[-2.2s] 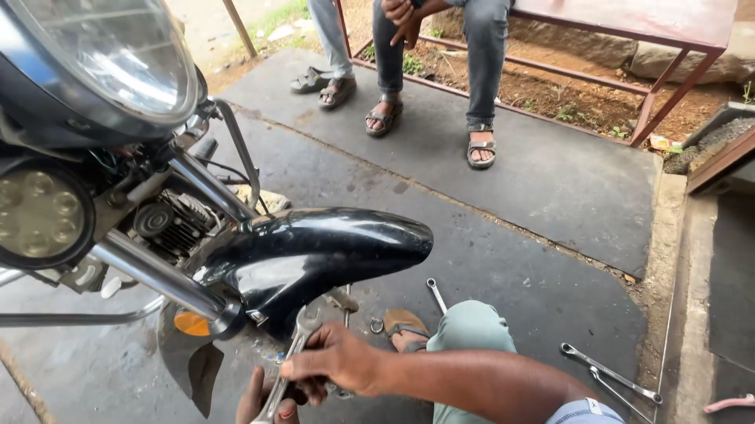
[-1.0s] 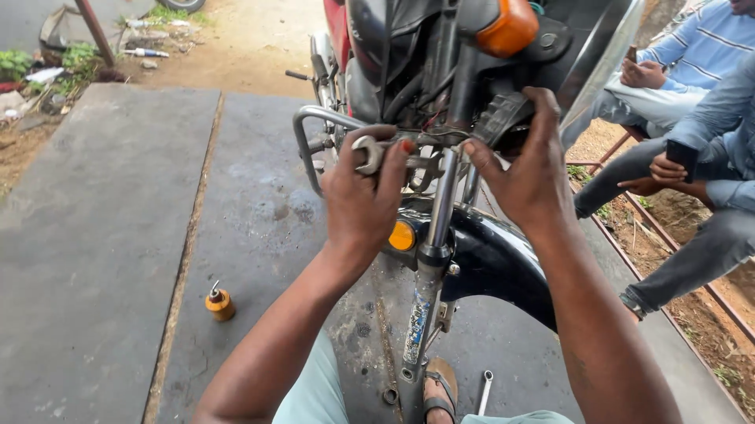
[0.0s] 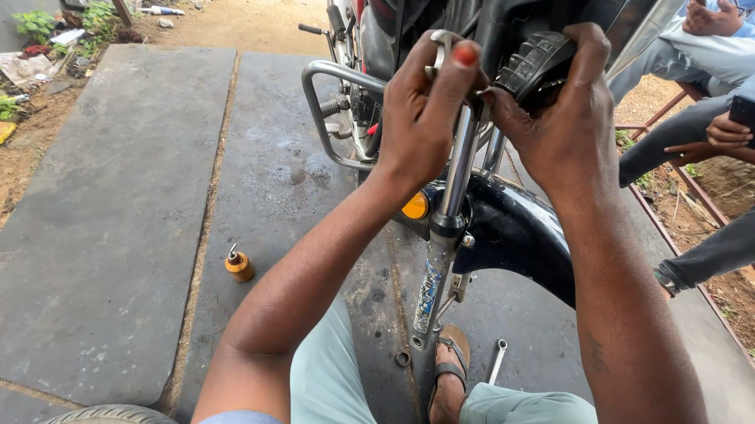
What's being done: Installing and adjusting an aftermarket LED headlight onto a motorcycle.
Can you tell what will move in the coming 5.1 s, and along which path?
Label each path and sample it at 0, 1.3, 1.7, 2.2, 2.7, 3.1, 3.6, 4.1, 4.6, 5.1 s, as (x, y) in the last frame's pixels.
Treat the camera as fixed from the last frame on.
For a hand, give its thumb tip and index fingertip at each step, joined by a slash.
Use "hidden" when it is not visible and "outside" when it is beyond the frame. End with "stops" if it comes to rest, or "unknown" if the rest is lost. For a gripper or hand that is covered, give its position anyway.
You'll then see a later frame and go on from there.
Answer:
silver open-end wrench: (452, 68) (461, 58) (465, 147) (440, 123) (447, 102) (443, 119) (402, 157) (456, 54) (463, 76) (423, 122)
left hand: (471, 67)/(468, 81) (465, 28)/(468, 47) (440, 188)/(449, 168) (413, 118)/(422, 106) (445, 95)/(460, 98) (447, 117)/(458, 120) (384, 174)/(401, 160) (470, 32)/(464, 26) outside/(451, 7) (403, 127)/(405, 109)
right hand: (494, 94)/(574, 26) (506, 95)/(577, 39) (504, 82)/(582, 38) (505, 81)/(583, 33) (506, 91)/(580, 37) (503, 83)/(579, 40) (503, 77)/(581, 35) (501, 90)/(573, 31) (499, 90)/(526, 52) (499, 96)/(568, 43)

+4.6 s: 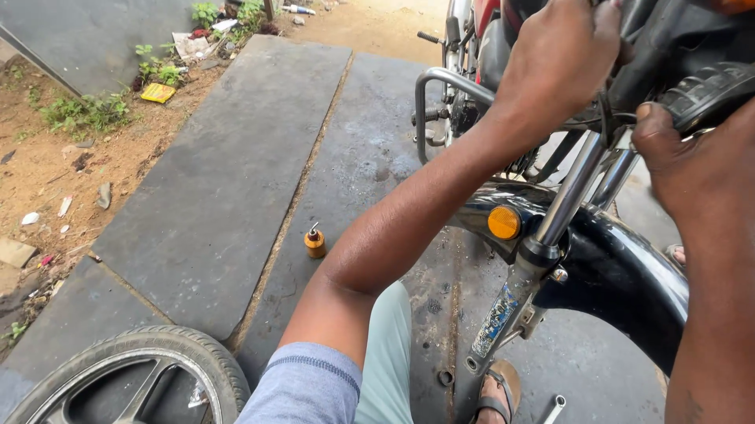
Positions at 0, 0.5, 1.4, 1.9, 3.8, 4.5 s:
silver open-end wrench: (604, 94) (556, 130) (575, 114) (566, 168) hidden hidden
left hand: (612, 6)/(610, 24) (533, 131)/(540, 115) (570, 108)/(572, 82) (535, 201)/(537, 191) (654, 86)/(641, 115) unknown
right hand: (643, 114)/(689, 78) (641, 120)/(748, 73) (671, 130)/outside (663, 132)/outside (657, 132)/(730, 104) (666, 130)/(699, 115)

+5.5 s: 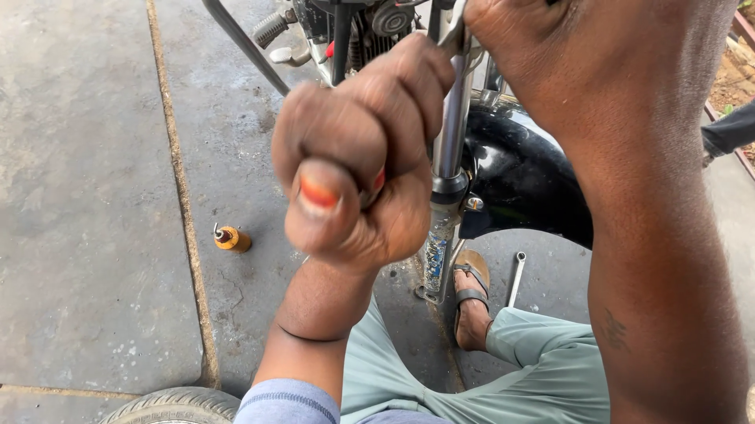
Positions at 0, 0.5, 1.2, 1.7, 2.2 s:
silver open-end wrench: (446, 49) (447, 63) (467, 80) (584, 356) (609, 413)
left hand: (316, 191)/(372, 172) (352, 223)/(380, 207) (357, 232)/(373, 194) (391, 350)/(393, 353) (331, 248)/(313, 222)
right hand: outside/(562, 30) (497, 29)/outside outside (470, 360)/(488, 263) (594, 413)/(600, 414)

